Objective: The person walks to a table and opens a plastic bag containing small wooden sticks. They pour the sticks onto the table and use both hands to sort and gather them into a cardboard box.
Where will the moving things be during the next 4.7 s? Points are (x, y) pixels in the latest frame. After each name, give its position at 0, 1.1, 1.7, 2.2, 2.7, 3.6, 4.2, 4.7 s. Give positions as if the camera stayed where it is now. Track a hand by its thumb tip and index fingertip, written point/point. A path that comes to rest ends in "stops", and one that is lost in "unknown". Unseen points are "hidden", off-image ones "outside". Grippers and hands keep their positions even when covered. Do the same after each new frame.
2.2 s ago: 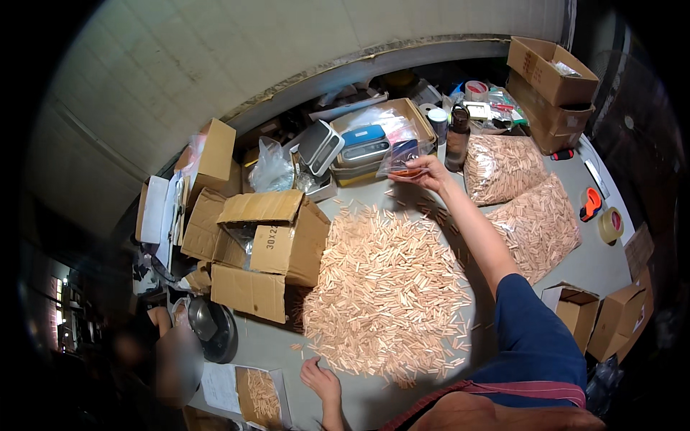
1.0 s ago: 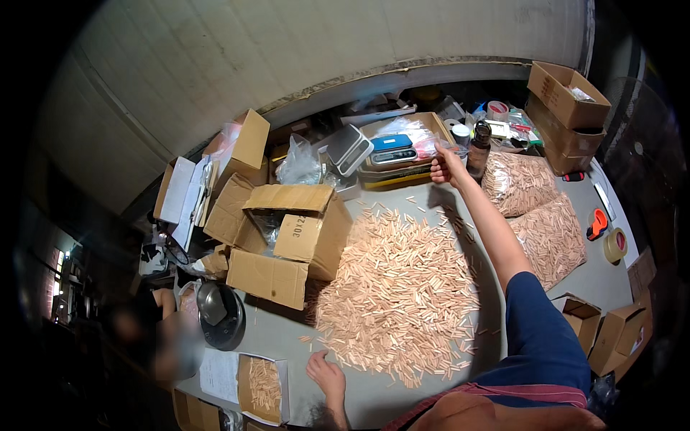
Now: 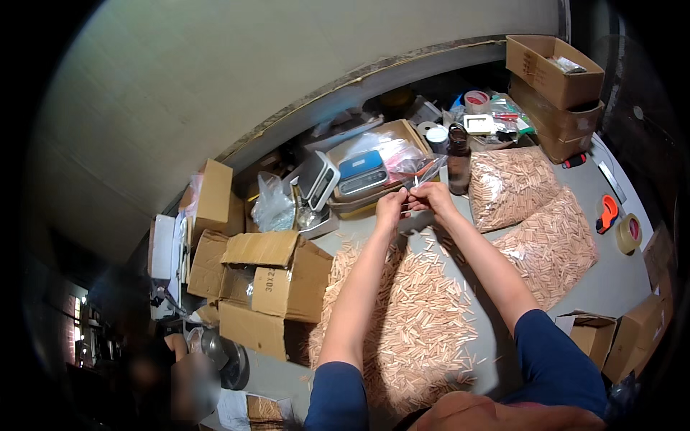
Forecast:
small clear plastic zip bag: (420, 172) (417, 173) (416, 178) (410, 183) (407, 181) (409, 160) stops
left hand: (403, 190)/(409, 196) (411, 189)/(415, 192) (414, 194)/(416, 199) (400, 203)/(400, 205) (401, 204)/(399, 207) (449, 302)/(446, 288) (337, 389)/(331, 380) (340, 393)/(333, 387)
right hand: (412, 188)/(411, 192) (414, 183)/(416, 192) (421, 168)/(425, 177) (421, 166)/(421, 174) (421, 166)/(423, 174) (439, 246)/(431, 243) outside outside

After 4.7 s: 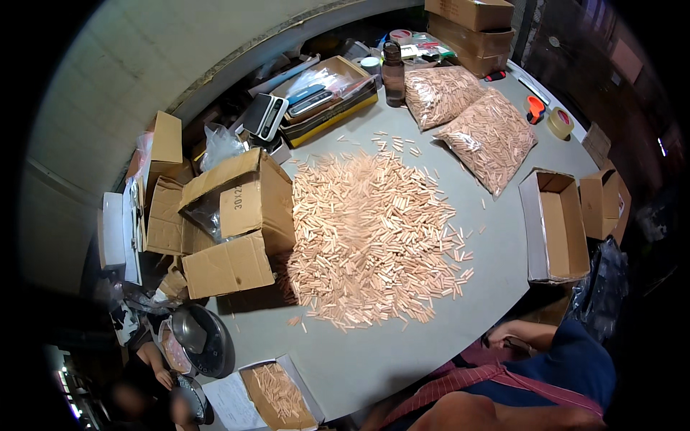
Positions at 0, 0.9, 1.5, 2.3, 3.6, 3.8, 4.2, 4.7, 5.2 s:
shallow white cardboard box with brown interior: (555, 226) (555, 226) (555, 226) (555, 226) (545, 218) (522, 266) (445, 360) (439, 371) (438, 379)
left hand: (338, 333)/(328, 331) (362, 326)/(354, 328) (376, 310)/(366, 313) (373, 315)/(364, 319) (366, 394)/(364, 388) (384, 402)/(383, 392) (418, 408)/(399, 380) (407, 405)/(389, 382) (372, 379)/(351, 357)
right hand: (489, 357)/(482, 364) (507, 348)/(499, 354) (496, 346)/(491, 355) (477, 335)/(478, 338) (558, 291)/(562, 279) (552, 353)/(554, 345) (502, 362)/(500, 358) (492, 379)/(493, 366) (427, 329)/(421, 299)

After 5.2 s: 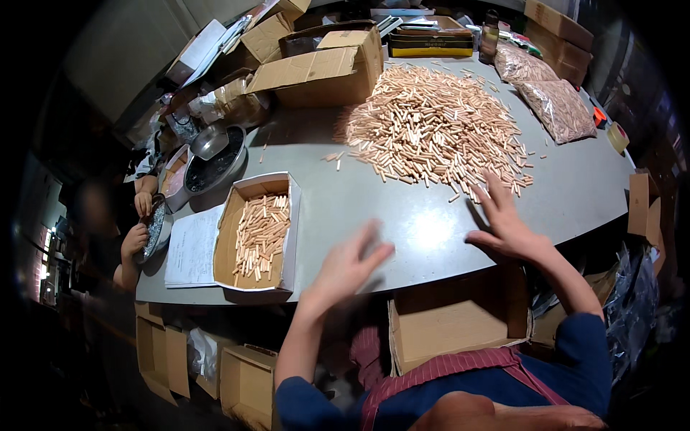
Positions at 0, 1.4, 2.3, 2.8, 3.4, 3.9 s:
bunch of small wooden sticks: hidden hidden hidden hidden (419, 179) (427, 206)
left hand: (390, 249)/(372, 224) (443, 181)/(443, 177) (458, 183)/(457, 199) (243, 195)/(233, 201) (424, 204)/(384, 164) (442, 240)/(428, 201)
right hand: (471, 232)/(475, 187) (452, 177)/(458, 179) (464, 175)/(459, 195) (444, 193)/(451, 198) (441, 192)/(446, 154) (456, 239)/(448, 202)

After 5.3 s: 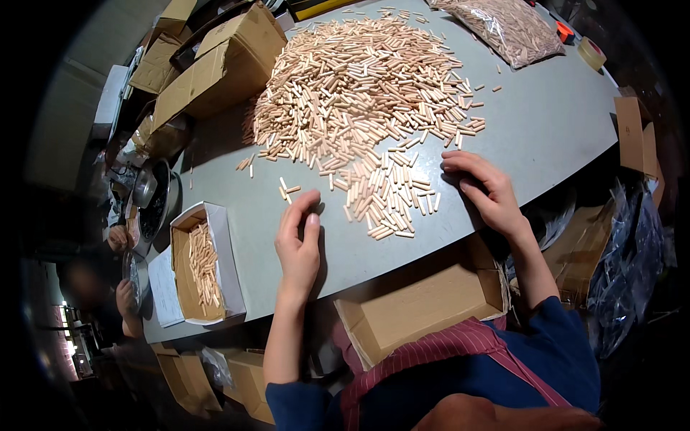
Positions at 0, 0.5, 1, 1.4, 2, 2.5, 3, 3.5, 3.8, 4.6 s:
bunch of small wooden sticks: (390, 194) (380, 202) (388, 225) (395, 220) (390, 222) (396, 227) (395, 225) (426, 310) stops
bunch of small wooden sticks: hidden hidden hidden hidden hidden hidden hidden hidden (358, 155) (374, 185)
left hand: (316, 218)/(316, 196) (320, 232)/(324, 213) (364, 235)/(363, 201) (330, 234)/(337, 214) (343, 226)/(342, 194) (319, 219)/(329, 199) (345, 223)/(364, 192) (298, 232)/(295, 209) (356, 183)/(299, 145) (379, 225)/(362, 183)
right hand: (465, 186)/(447, 162) (442, 232)/(422, 230) (422, 208)/(403, 199) (447, 194)/(426, 181) (435, 194)/(413, 167) (445, 188)/(418, 160) (420, 200)/(396, 182) (460, 171)/(442, 154) (398, 188)/(407, 130) (405, 214)/(395, 170)

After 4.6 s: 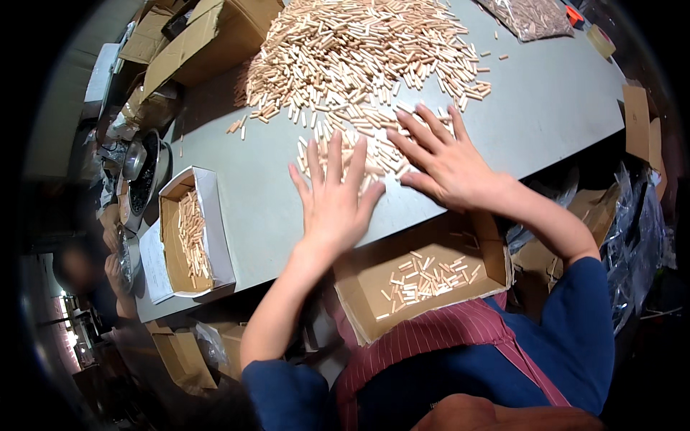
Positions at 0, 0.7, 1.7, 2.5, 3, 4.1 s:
bunch of small wooden sticks: (372, 145) (365, 154) (384, 151) (374, 157) (358, 156) (372, 138)
left hand: (377, 188)/(360, 143) (383, 196)/(354, 148) (342, 171)/(338, 138) (285, 197)/(257, 175) (293, 199)/(267, 175) (385, 164)/(382, 154)
right hand: (405, 178)/(395, 130) (409, 182)/(401, 135) (472, 155)/(448, 118) (467, 150)/(444, 122) (454, 216)/(429, 204) (438, 143)/(427, 133)

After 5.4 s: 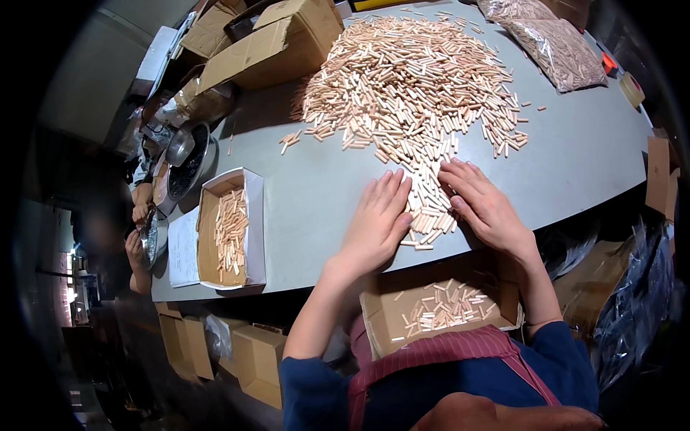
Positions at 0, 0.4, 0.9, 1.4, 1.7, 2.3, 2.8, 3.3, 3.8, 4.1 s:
bunch of small wooden sticks: (428, 205) (422, 209) (416, 214) (401, 220) stops
left hand: (405, 211)/(403, 177) (348, 216)/(346, 193) (371, 217)/(360, 190) (375, 253)/(373, 240) (394, 262)/(396, 254) (237, 242)/(229, 233) (373, 200)/(370, 195) (368, 204)/(367, 203) (370, 218)/(360, 207) (366, 219)/(355, 207)
right hand: (456, 199)/(445, 174) (483, 191)/(468, 173) (457, 244)/(443, 218) (467, 223)/(454, 212) (461, 241)/(447, 224) (481, 236)/(464, 227) (472, 202)/(463, 192) (474, 202)/(465, 181) (477, 201)/(471, 170) (477, 199)/(473, 167)

